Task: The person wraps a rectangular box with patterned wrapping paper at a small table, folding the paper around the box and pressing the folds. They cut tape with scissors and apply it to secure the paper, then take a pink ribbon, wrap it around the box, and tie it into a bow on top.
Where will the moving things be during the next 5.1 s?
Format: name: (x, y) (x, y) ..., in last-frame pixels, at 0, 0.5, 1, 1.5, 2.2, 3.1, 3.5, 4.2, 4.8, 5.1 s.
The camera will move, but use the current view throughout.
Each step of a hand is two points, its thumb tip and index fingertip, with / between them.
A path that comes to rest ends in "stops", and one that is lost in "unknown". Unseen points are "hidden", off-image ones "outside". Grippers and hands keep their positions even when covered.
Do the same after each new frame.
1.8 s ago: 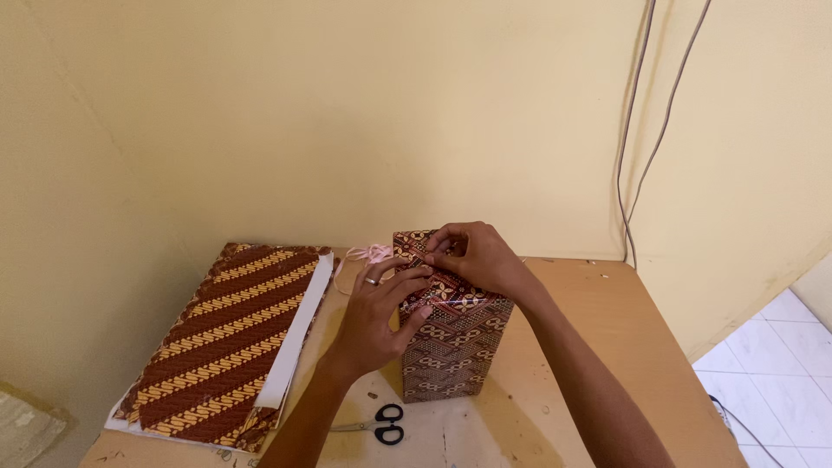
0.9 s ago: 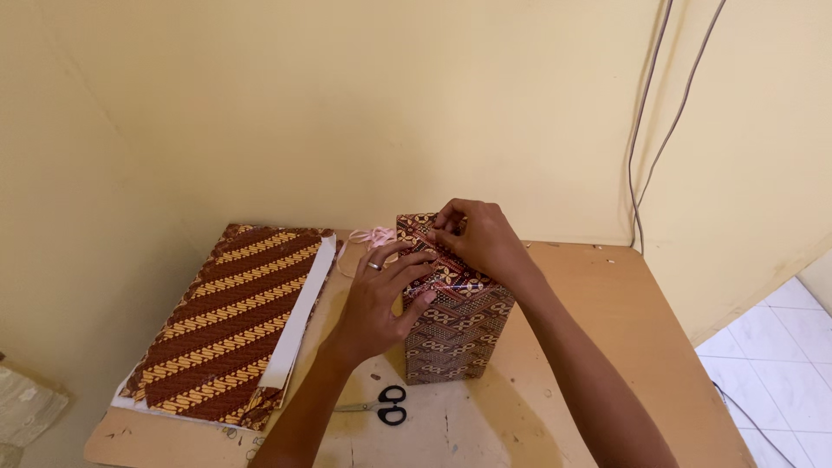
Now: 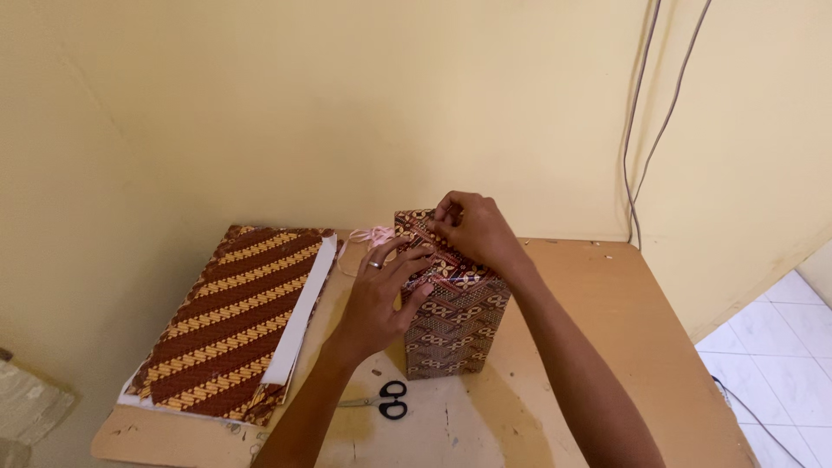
left hand: (432, 285)/(429, 262) (432, 286)/(430, 264) (426, 289)/(412, 251) (291, 416)/(285, 398) (225, 466)/(219, 451) outside/(224, 463) outside outside outside outside/(212, 465)
right hand: (431, 228)/(443, 227) (436, 249)/(440, 219) (460, 232)/(458, 229) (357, 381)/(350, 373) (246, 439)/(244, 436) (259, 440)/(257, 438) (270, 429)/(268, 425) (363, 415)/(359, 409) (360, 401)/(359, 396) (369, 398)/(369, 391)

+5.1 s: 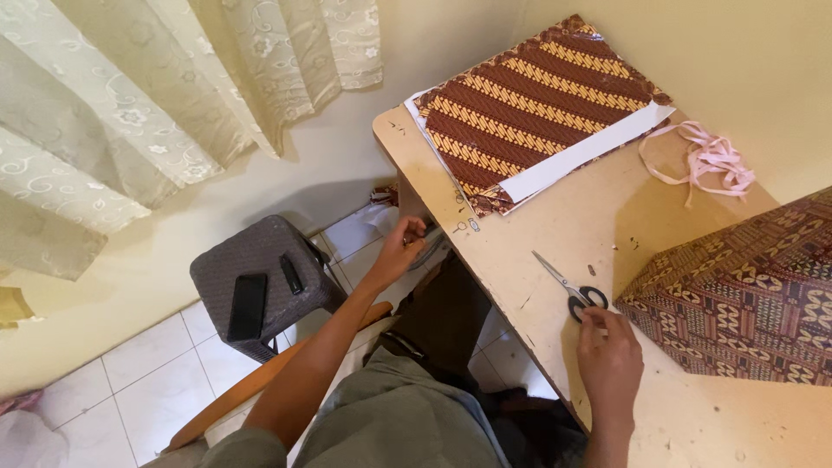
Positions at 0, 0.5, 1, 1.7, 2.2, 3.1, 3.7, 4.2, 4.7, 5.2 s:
black-handled scissors: (573, 291) (571, 289) (567, 292) (481, 301) stops
clear tape roll with yellow cutter: (425, 247) (425, 249) (425, 252) (435, 250) (435, 257) stops
left hand: (424, 242)/(424, 229) (427, 241)/(441, 233) (430, 241)/(443, 236) (439, 258)/(455, 238) (439, 267)/(455, 246) (441, 266)/(457, 248) (440, 268)/(458, 248) stops
right hand: (587, 318)/(589, 312) (579, 312)/(590, 289) (572, 313)/(583, 283) (488, 325)/(480, 301) (480, 316)/(471, 295) (478, 313)/(469, 289) (479, 315)/(469, 292) (482, 320)/(472, 294) stops

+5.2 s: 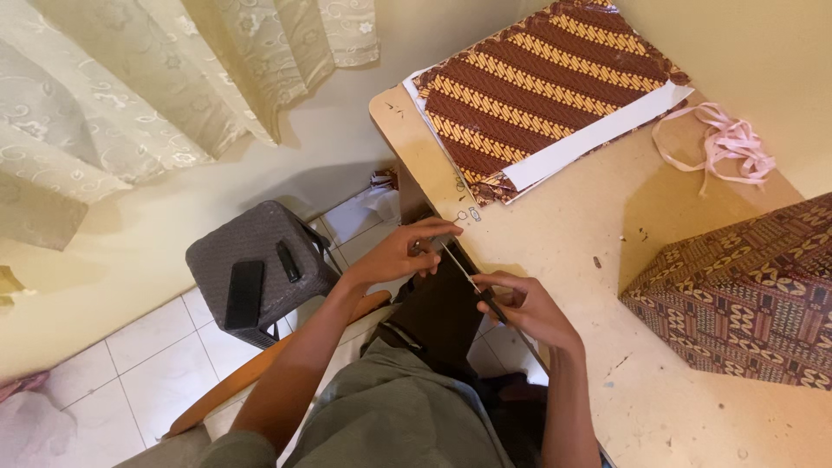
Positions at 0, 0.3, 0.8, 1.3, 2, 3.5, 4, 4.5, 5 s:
black-handled scissors: (477, 287) (516, 278) (553, 252) (551, 258) stops
piece of clear tape: hidden hidden hidden (449, 259) (445, 255) (450, 216) (455, 213) (474, 215) (605, 260)
left hand: (440, 258)/(460, 231) (439, 255)/(457, 230) (439, 248)/(459, 228) (446, 262)/(462, 233) (444, 258)/(455, 227) (433, 224)/(419, 205) (411, 220)/(401, 206) (448, 244)/(469, 226) (539, 283)/(561, 271)
right hand: (480, 309)/(469, 282) (521, 303)/(514, 271) (561, 274)/(566, 250) (465, 255)/(452, 255) (450, 255)/(443, 254) (446, 216)/(459, 207) (452, 214)/(458, 212) (484, 222)/(469, 217) (611, 265)/(608, 262)

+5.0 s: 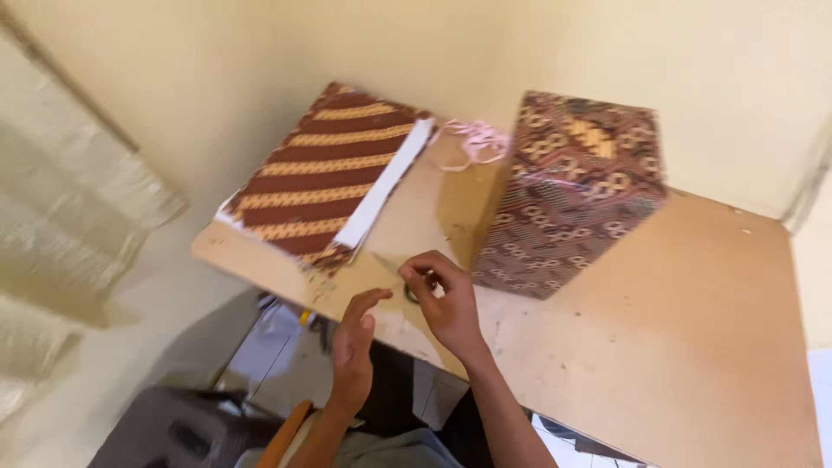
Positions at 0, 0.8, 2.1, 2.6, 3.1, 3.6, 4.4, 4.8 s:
box wrapped in batik paper: (572, 189) (542, 218) (528, 216) stops
piece of clear tape: (402, 273) (656, 233) (624, 158) (613, 159) (607, 162) (611, 160) (609, 150) (603, 154)
left hand: (370, 317)/(386, 298) (580, 160)/(578, 115) (569, 147)/(576, 127) (543, 164)/(550, 148) (569, 180)/(570, 159) (590, 175)/(585, 158) (601, 220)/(603, 192) (602, 220)/(603, 191)
right hand: (406, 274)/(407, 273) (682, 242)/(677, 231) (638, 151)/(628, 149) (630, 149)/(619, 149) (630, 144)/(614, 148) (636, 142)/(620, 146) (623, 134)/(613, 138) (615, 142)/(607, 143)

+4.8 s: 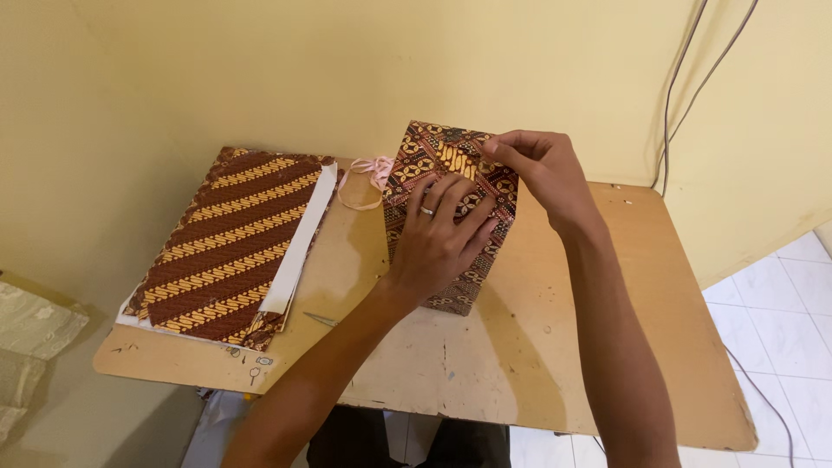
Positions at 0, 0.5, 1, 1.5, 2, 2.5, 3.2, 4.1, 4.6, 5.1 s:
left hand: (495, 221)/(489, 195) (495, 221)/(487, 196) (494, 220)/(488, 198) (494, 223)/(491, 196) (493, 222)/(491, 196) (490, 223)/(490, 196) (492, 225)/(491, 200) (493, 224)/(490, 197) (440, 149)/(439, 133) (421, 135)/(434, 137)
right hand: (490, 148)/(485, 149) (485, 149)/(482, 152) (480, 150)/(483, 148) (479, 154)/(483, 146) (479, 154)/(484, 144) (477, 155)/(483, 148) (483, 155)/(489, 138) (475, 172)/(482, 140) stops

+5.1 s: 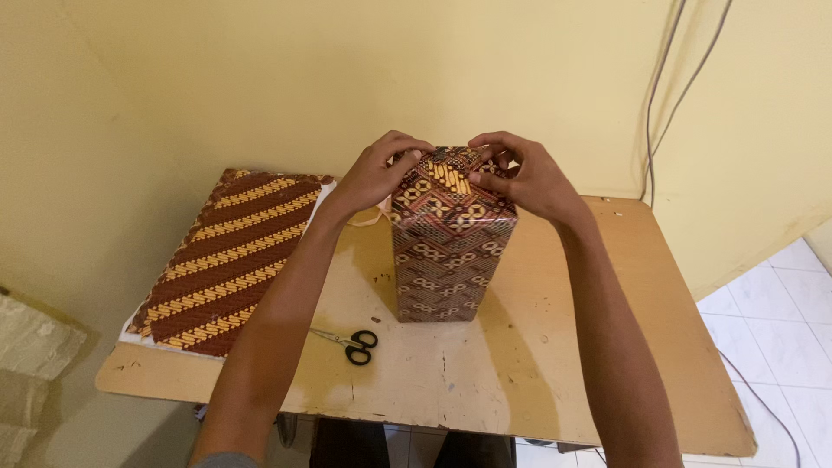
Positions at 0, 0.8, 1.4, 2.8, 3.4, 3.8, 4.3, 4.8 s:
clear tape roll with yellow cutter: (286, 428) (286, 428) (286, 428) (286, 428) (286, 428) (286, 428) (260, 405) (250, 418)
left hand: (418, 153)/(431, 154) (405, 215)/(415, 193) (410, 244)/(395, 191) (416, 310)/(404, 262) (325, 403)/(325, 393) (237, 427)/(223, 416) (253, 406)/(257, 389) (252, 411)/(252, 404)
right hand: (469, 180)/(472, 151) (442, 160)/(441, 150) (449, 166)/(447, 151) (498, 218)/(490, 183) (431, 293)/(424, 282) (288, 390)/(277, 384) (279, 386)/(274, 385) (261, 390)/(256, 387)

